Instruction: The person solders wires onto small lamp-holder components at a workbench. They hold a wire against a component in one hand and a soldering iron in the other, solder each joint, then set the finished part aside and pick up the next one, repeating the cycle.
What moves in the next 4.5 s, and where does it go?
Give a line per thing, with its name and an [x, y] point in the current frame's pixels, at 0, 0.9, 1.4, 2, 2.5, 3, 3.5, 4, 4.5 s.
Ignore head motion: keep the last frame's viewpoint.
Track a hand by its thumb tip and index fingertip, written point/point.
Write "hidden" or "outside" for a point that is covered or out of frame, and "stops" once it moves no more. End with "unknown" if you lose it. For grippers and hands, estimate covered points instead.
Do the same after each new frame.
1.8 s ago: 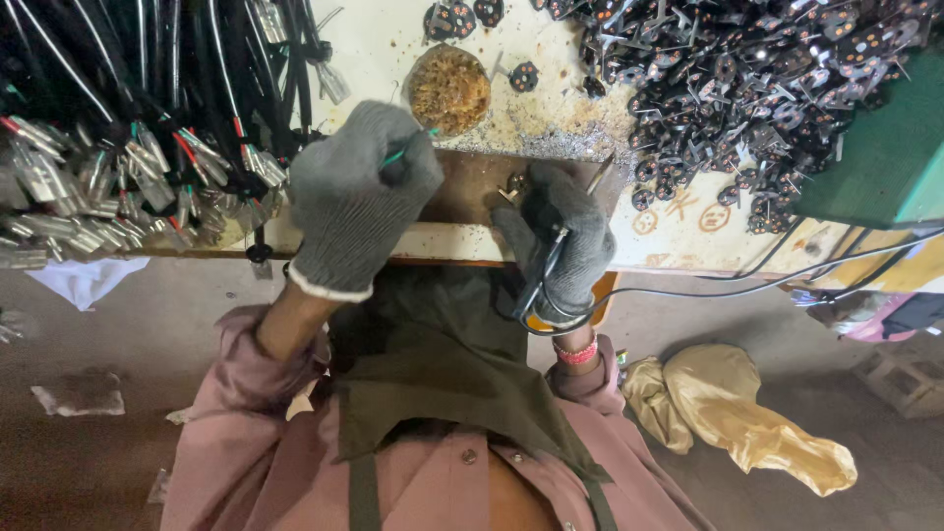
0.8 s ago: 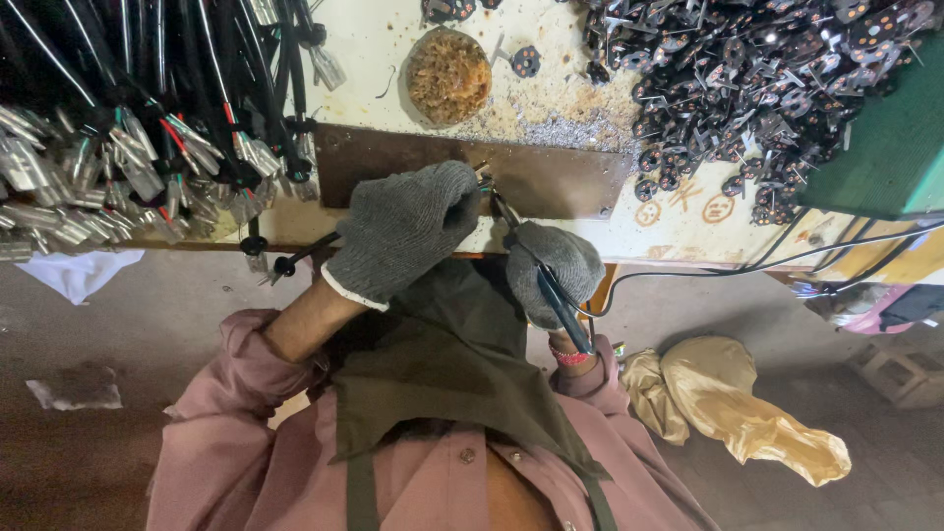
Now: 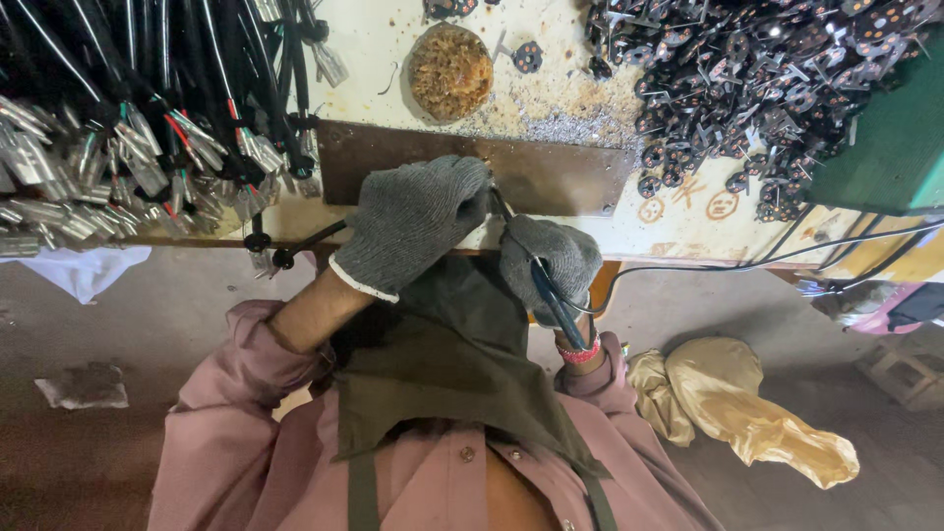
soldering iron: [535, 267] [535, 264] [536, 265] [537, 263] [625, 231] [611, 297] [568, 230] [543, 263] [539, 264]
right hand: [504, 251]/[519, 233] [506, 249]/[520, 229] [509, 263]/[516, 229] [527, 244]/[532, 221] [597, 219]/[605, 198] [586, 266]/[585, 247] [529, 204]/[550, 187] [515, 260]/[527, 229] [509, 256]/[520, 228]

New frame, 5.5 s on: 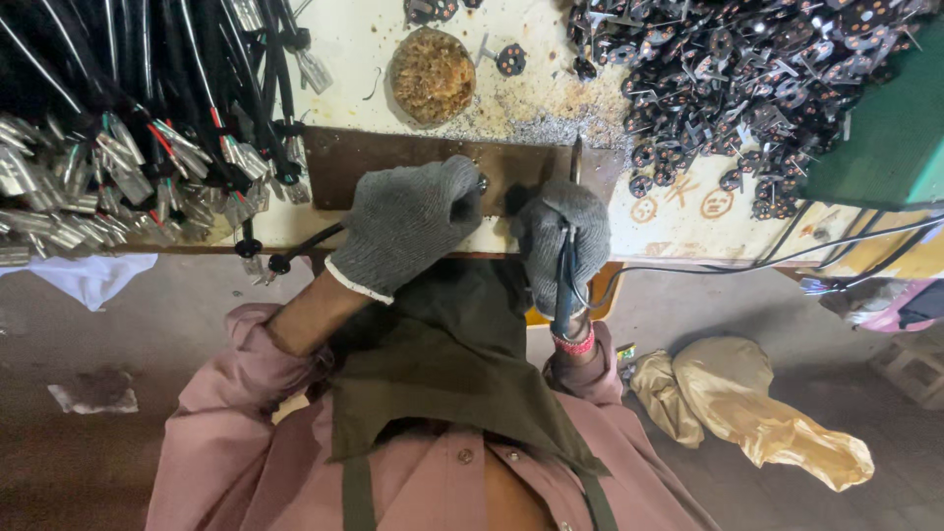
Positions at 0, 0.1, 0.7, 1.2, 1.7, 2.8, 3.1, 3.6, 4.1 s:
soldering iron: [568, 240] [568, 237] [553, 217] [503, 269] [513, 261] [556, 244] [570, 231] [566, 233] [567, 242]
black cable with red and green wires: [333, 229] [335, 232] [332, 231] [339, 252] [468, 224] [454, 217] [444, 198] [462, 207] [363, 109]
round black lamp-holder component: [482, 181] [483, 191] [482, 186] [484, 179] [484, 174] [463, 164] [462, 158] [477, 173] [361, 33]
left hand: [474, 198]/[460, 193] [475, 211]/[467, 199] [477, 205]/[465, 191] [481, 198]/[462, 190] [477, 182]/[461, 181] [463, 219]/[459, 203] [455, 205]/[453, 196] [474, 219]/[471, 210] [384, 83]/[384, 88]
right hand: [541, 207]/[544, 195] [550, 202]/[558, 190] [509, 188]/[534, 160] [484, 251]/[488, 228] [492, 239]/[499, 215] [489, 219]/[500, 205] [516, 198]/[504, 189] [497, 220]/[536, 191] [513, 204]/[525, 189]

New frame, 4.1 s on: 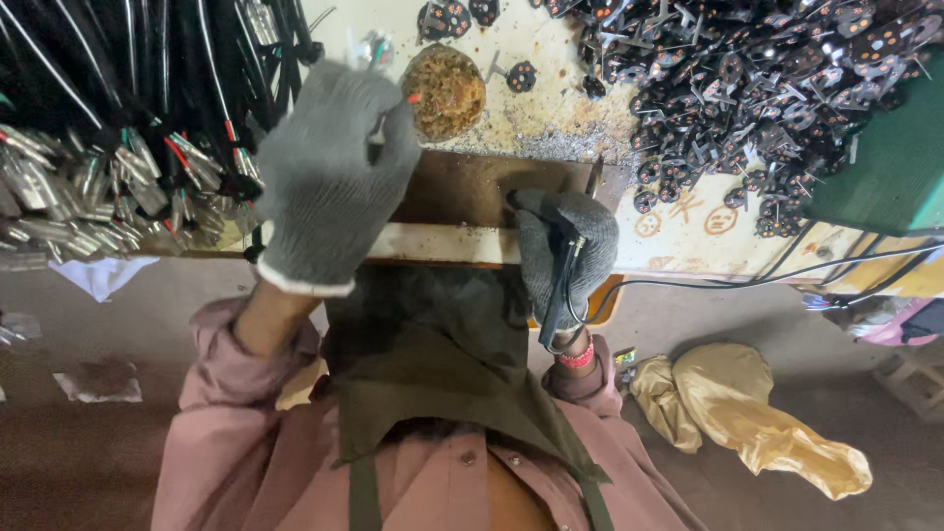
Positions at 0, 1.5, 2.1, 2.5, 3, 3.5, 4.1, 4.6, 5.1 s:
soldering iron: [571, 254] [528, 247] [535, 279] [530, 283] [532, 277] stops
black cable with red and green wires: [375, 125] [332, 256] [330, 255] [334, 263] [323, 274] [314, 278] stops
round black lamp-holder component: [375, 52] [486, 195] stops
left hand: [395, 100]/[396, 106] [469, 210]/[458, 202] [474, 206]/[459, 198] [474, 220]/[467, 205] [476, 210]/[461, 204] [476, 217]/[462, 201] [472, 203]/[465, 201] [468, 211]/[463, 200] [469, 214]/[460, 201]
right hand: [519, 214]/[531, 201] [478, 229]/[505, 195] [512, 262]/[529, 238] [504, 265]/[519, 239] [505, 263]/[517, 237] [505, 268]/[510, 242] [500, 259]/[513, 239] [508, 278]/[516, 245] [500, 261]/[508, 236]

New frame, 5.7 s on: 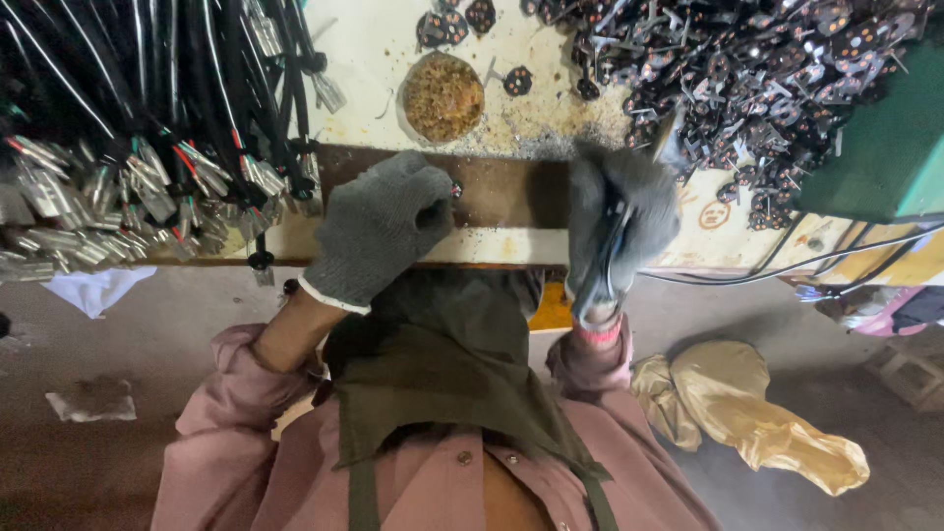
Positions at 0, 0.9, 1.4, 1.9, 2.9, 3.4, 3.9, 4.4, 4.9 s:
soldering iron: [624, 221] [564, 229] [622, 253] [558, 272] [586, 279] [530, 254] [554, 248] [577, 243] [574, 243]
black cable with red and green wires: [295, 286] [296, 287] [297, 289] [334, 259] [343, 259] [337, 269] hidden hidden hidden
round black lamp-holder component: [454, 190] [455, 188] [454, 189] [482, 196] [492, 199] [489, 204] hidden hidden hidden
left hand: [444, 203]/[437, 198] [442, 198]/[431, 201] [443, 202]/[434, 201] [472, 201]/[464, 203] [486, 215]/[476, 201] [470, 224]/[468, 183] [595, 282]/[609, 245] [198, 33]/outside [156, 64]/[109, 27]
right hand: [581, 173]/[594, 176] [540, 198]/[556, 179] [593, 232]/[585, 208] [535, 271]/[533, 267] [566, 249]/[572, 234] [519, 226]/[515, 208] [574, 219]/[576, 198] [560, 204]/[566, 191] [554, 205]/[561, 191]

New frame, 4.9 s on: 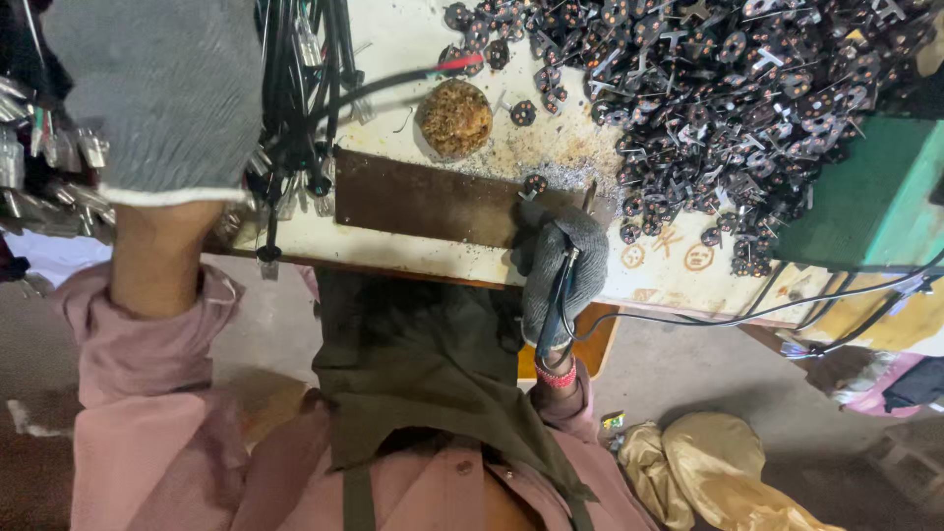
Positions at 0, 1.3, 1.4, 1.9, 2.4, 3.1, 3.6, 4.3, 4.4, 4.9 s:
soldering iron: [566, 270] [587, 282] [561, 282] [556, 281] [562, 297] [562, 279] [562, 267] [560, 261] [569, 266] [552, 293]
black cable with red and green wires: [354, 94] [505, 241] [513, 235] [465, 243] [469, 252] [481, 259] [487, 259] [400, 202] [429, 214] [442, 216]
left hand: [207, 69]/[173, 33] [484, 257]/[482, 232] [479, 261]/[485, 233] [453, 254]/[452, 242] [464, 256]/[461, 244] [476, 266]/[472, 263] [478, 259]/[481, 250] [425, 192]/[412, 184] [433, 211]/[419, 206] [458, 222]/[448, 213]
right hand: [550, 233]/[557, 221] [532, 230]/[520, 215] [524, 249]/[543, 212] [509, 256]/[549, 234] [490, 260]/[501, 242] [527, 238]/[554, 232] [507, 255]/[545, 226] [505, 232]/[555, 215] [521, 231]/[559, 214] [517, 280]/[530, 250]

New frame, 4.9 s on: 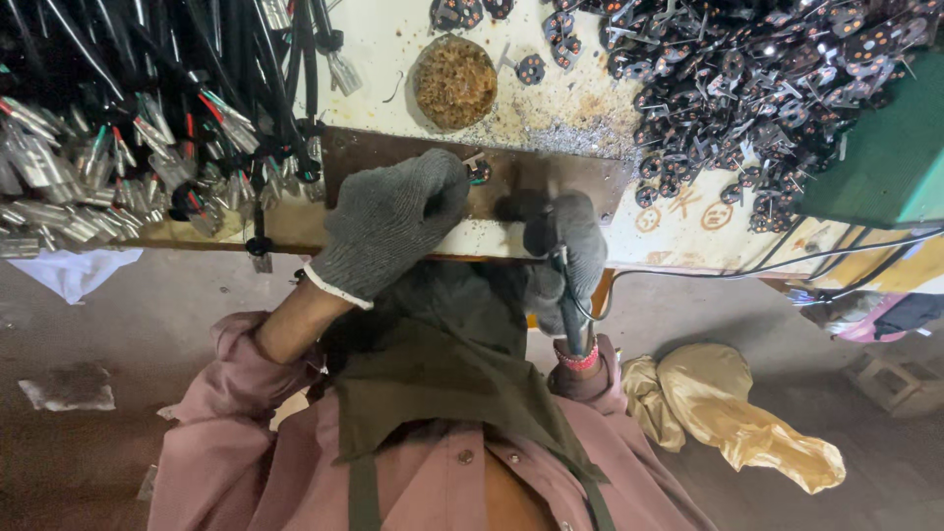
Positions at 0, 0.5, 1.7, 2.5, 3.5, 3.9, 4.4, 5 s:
soldering iron: [563, 265] [537, 262] [532, 258] [527, 260] [591, 284] [548, 245] [535, 269] [558, 257]
black cable with red and green wires: [443, 192] [446, 192] [321, 246] [323, 242] [332, 244] [330, 246] [484, 228] [467, 222]
round black lamp-holder component: [478, 171] [478, 169] [483, 170] [481, 165] [491, 184] [490, 184] [501, 180] [486, 192]
left hand: [461, 197]/[448, 187] [463, 191]/[451, 185] [474, 192]/[470, 172] [473, 189]/[461, 184] [475, 197]/[469, 195] [479, 196]/[458, 191] [490, 187]/[471, 187] [475, 235]/[474, 219]
right hand: [526, 253]/[538, 220] [504, 249]/[516, 227] [503, 239]/[514, 222] [498, 244]/[510, 222] [570, 244]/[573, 239] [516, 196]/[538, 192] [497, 244]/[513, 235] [506, 237]/[549, 213]

